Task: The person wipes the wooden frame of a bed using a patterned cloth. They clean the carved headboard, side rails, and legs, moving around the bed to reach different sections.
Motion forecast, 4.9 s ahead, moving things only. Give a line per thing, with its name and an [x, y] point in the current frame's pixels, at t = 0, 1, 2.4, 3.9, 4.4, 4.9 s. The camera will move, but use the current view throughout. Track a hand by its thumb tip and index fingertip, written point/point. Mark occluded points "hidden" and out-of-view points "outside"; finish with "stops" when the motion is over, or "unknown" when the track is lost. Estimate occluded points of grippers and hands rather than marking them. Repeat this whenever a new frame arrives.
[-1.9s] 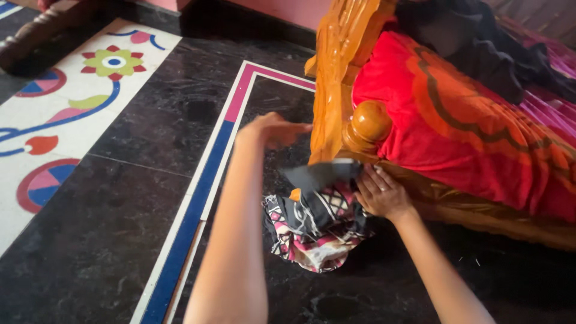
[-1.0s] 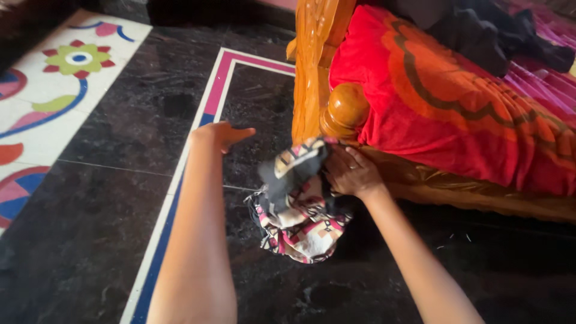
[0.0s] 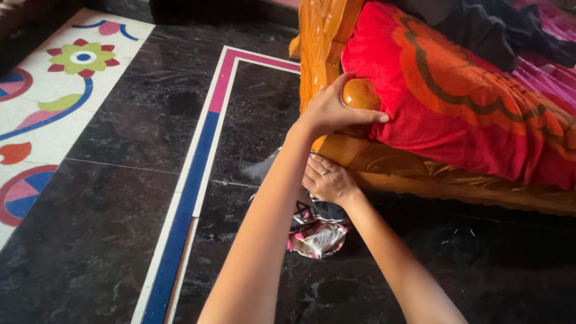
black, white and pink patterned cloth: [315, 221] [332, 212] [340, 224] [322, 208] [352, 209] [365, 214]
left hand: [380, 123]/[349, 75] [364, 137]/[353, 85] [358, 128]/[330, 110] unknown
right hand: [304, 180]/[300, 166] [389, 189]/[383, 176] [346, 193]/[340, 180] [319, 168]/[318, 163] [367, 179]/[365, 178] [420, 184]/[414, 169]

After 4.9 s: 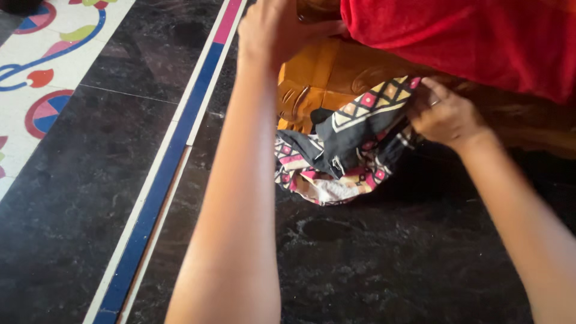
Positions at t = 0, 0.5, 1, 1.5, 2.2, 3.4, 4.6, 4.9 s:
black, white and pink patterned cloth: [347, 146] [304, 152] [305, 171] [314, 162] [311, 175] [357, 168] [339, 157] [363, 167]
left hand: [340, 26]/outside [330, 32]/[307, 9] [336, 31]/outside [336, 39]/[312, 18] [334, 36]/outside [327, 36]/outside [381, 66]/outside [377, 73]/outside
right hand: [412, 108]/[406, 91] [297, 122]/[292, 100] [279, 130]/[271, 116] [320, 133]/[317, 120] [291, 149]/[284, 138] [413, 133]/[404, 114] [367, 128]/[360, 107] [416, 135]/[417, 119]

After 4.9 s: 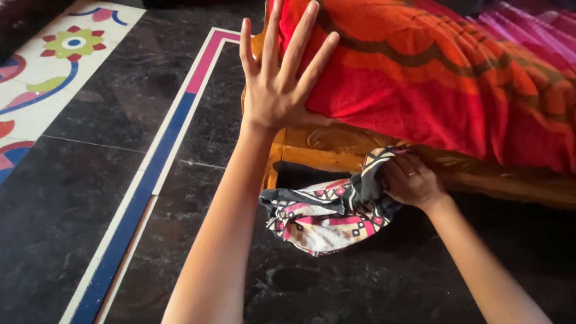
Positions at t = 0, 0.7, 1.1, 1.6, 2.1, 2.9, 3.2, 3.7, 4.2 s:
black, white and pink patterned cloth: [335, 207] [322, 202] [336, 198] [333, 197] [338, 193] [326, 199] [325, 201] [332, 202] [332, 201]
left hand: [333, 124]/[334, 32] [337, 134]/[315, 77] [331, 212]/[321, 166] [347, 168]/[335, 140] [352, 160]/[348, 134] [333, 170]/[343, 145] [332, 181]/[317, 149] [345, 168]/[358, 144] [402, 177]/[422, 154]
right hand: [383, 174]/[382, 158] [340, 168]/[336, 152] [344, 176]/[347, 154] [376, 147]/[400, 115] [425, 65]/[483, 12] [446, 54]/[464, 42] [451, 52]/[468, 40] [452, 56]/[468, 37] [447, 54]/[463, 40]

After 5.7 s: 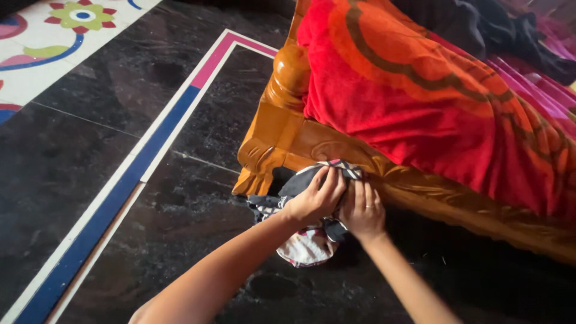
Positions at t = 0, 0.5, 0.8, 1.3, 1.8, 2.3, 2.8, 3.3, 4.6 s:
black, white and pink patterned cloth: [306, 221] [295, 218] [290, 211] [296, 205] [308, 213] [312, 223] [317, 226] [311, 218] [310, 219]
left hand: [336, 196]/[344, 172] [294, 183]/[309, 166] [274, 175]/[286, 151] [286, 171]/[298, 148] [324, 182]/[328, 154] [333, 199]/[336, 175] [337, 197]/[343, 172] [370, 206]/[373, 186] [327, 195]/[351, 175]
right hand: [345, 192]/[354, 177] [292, 192]/[319, 168] [279, 178]/[300, 151] [297, 184]/[312, 154] [330, 180]/[345, 157] [335, 200]/[345, 175] [355, 194]/[355, 177] [389, 202]/[389, 192] [327, 190]/[360, 172]

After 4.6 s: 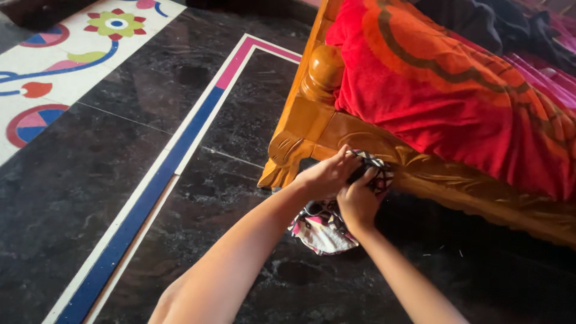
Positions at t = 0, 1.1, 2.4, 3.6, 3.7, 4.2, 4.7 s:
black, white and pink patterned cloth: [328, 209] [347, 213] [325, 201] [348, 204] [351, 203] [359, 213] [364, 218]
left hand: [345, 185]/[368, 166] [396, 208]/[410, 191] [347, 165]/[377, 145] [349, 193]/[389, 153] [358, 192]/[392, 154] [391, 186]/[407, 162] [395, 198]/[399, 180]
right hand: [344, 182]/[375, 165] [430, 214]/[445, 190] [356, 168]/[384, 148] [406, 167]/[408, 162] [411, 167]/[413, 162] [426, 173]/[432, 169] [437, 181]/[442, 172]

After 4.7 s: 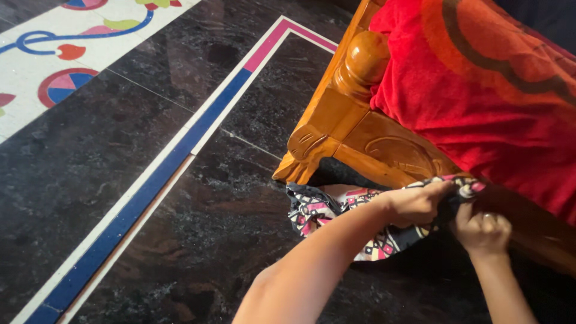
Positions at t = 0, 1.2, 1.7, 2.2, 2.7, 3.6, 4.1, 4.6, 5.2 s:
black, white and pink patterned cloth: [378, 229] [323, 216] [329, 211] [340, 204] [344, 211] [352, 221] [346, 218] [348, 223] [358, 223]
left hand: [417, 213]/[424, 194] [340, 171]/[348, 162] [340, 148]/[357, 123] [358, 163]/[367, 132] [362, 189]/[385, 153] [380, 197]/[403, 176] [384, 201]/[410, 182] [389, 207]/[412, 193] [419, 184]/[446, 168]
right hand: [468, 201]/[476, 192] [325, 182]/[342, 170] [335, 154]/[366, 123] [357, 163]/[377, 139] [374, 185]/[396, 155] [390, 191]/[424, 170] [386, 199]/[422, 178] [389, 212]/[425, 189] [379, 196]/[438, 181]

